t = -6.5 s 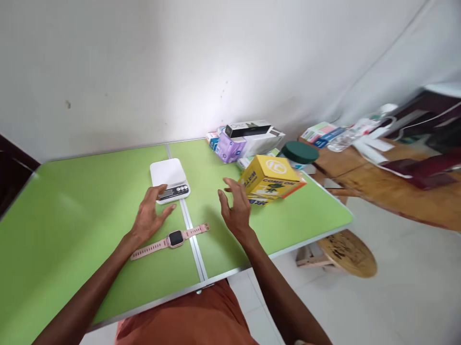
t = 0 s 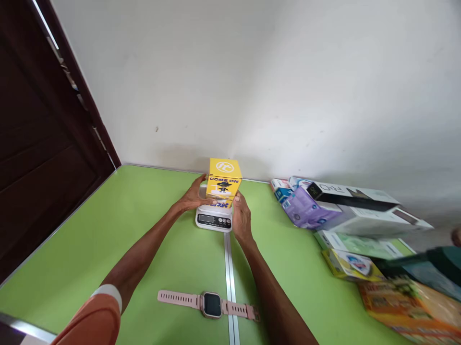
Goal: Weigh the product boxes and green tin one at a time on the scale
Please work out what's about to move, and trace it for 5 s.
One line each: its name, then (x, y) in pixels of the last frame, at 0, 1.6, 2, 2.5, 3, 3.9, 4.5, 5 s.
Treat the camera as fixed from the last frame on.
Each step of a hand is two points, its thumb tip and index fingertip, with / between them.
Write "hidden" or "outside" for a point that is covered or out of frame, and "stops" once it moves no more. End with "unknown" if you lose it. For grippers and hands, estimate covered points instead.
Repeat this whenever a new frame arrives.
yellow cube box: (223, 182) (139, 165) stops
small orange box: (403, 309) (403, 309) (403, 309) (403, 309) (446, 329) (226, 188) (228, 192) (228, 192)
left hand: (218, 203)/(208, 175) (142, 180)/(138, 173) (156, 208)/(148, 200) (358, 300)/(350, 259) (417, 341)/(389, 292) (220, 195)/(216, 177) (197, 184)/(194, 175) (190, 187)/(192, 182)
right hand: (237, 197)/(228, 190) (138, 179)/(148, 171) (197, 223)/(196, 209) (405, 338)/(395, 323) outside/(425, 340) (223, 196)/(222, 190) (250, 200)/(239, 192) (241, 199)/(232, 194)

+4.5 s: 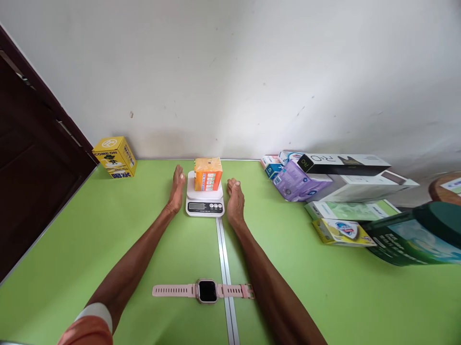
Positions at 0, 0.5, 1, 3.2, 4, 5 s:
small orange box: (208, 174) (208, 174) (208, 174) (208, 174) (208, 174) (115, 187)
left hand: (182, 172)/(180, 163) (176, 176)/(180, 170) (172, 182)/(176, 175) unknown
right hand: (239, 181)/(229, 175) (229, 182)/(221, 177) (225, 188)/(216, 182) (224, 195)/(217, 189) (226, 193)/(220, 186) (132, 178)/(132, 183)

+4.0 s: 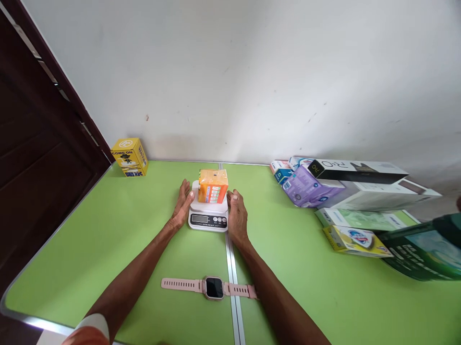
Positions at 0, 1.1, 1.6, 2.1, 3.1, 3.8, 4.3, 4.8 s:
small orange box: (212, 186) (144, 182) (125, 178) stops
yellow and white soap box: (357, 241) (357, 241) (357, 241) (357, 241) (364, 236) (302, 241) (213, 188) (209, 189)
left hand: (192, 191)/(186, 178) (148, 189)/(144, 172) (127, 182)/(126, 168) (130, 184)/(123, 177) (368, 259)/(339, 209) (296, 255)/(301, 239) (214, 199)/(213, 182) (206, 186)/(193, 168)
right hand: (236, 194)/(229, 188) (147, 175)/(146, 180) (125, 175)/(128, 177) (122, 183)/(131, 177) (410, 261)/(406, 254) (326, 252)/(315, 250) (223, 191)/(221, 189) (227, 192)/(225, 188)

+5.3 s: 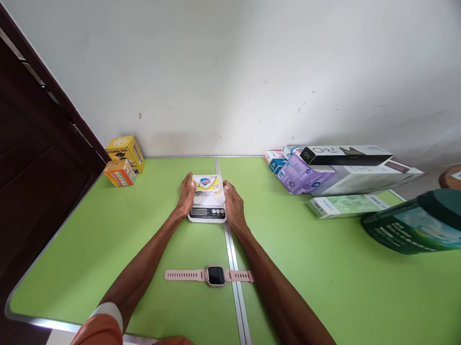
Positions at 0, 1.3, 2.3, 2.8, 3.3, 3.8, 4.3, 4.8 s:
yellow and white soap box: (206, 184) (206, 184) (213, 185) (137, 173) (126, 165) (116, 164) stops
round green tin: (418, 223) (418, 223) (418, 223) (418, 223) (418, 223) (418, 223) (418, 223) (427, 222)
left hand: (193, 179)/(193, 172) (206, 191)/(190, 174) (213, 198)/(204, 178) (127, 183)/(122, 168) (117, 170)/(112, 157) (150, 175)/(139, 160) (315, 218)/(312, 205) outside/(431, 187)
right hand: (226, 186)/(219, 181) (226, 187)/(219, 184) (218, 189)/(219, 182) (128, 173)/(132, 172) (114, 163)/(118, 165) (163, 190)/(166, 180) (350, 231)/(344, 226) (406, 223)/(451, 221)

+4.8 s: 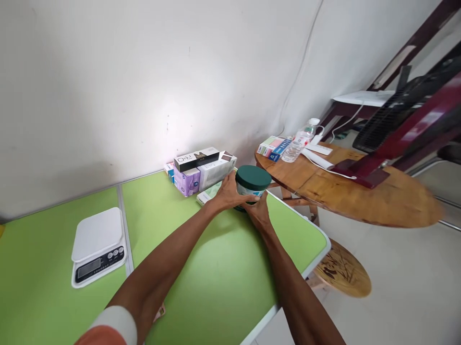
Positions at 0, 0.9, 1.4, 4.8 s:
round green tin: (251, 187) (138, 206) (96, 212) (89, 214)
left hand: (261, 201)/(239, 169) (136, 233)/(109, 194) (90, 226)/(69, 208) (57, 247)/(74, 227)

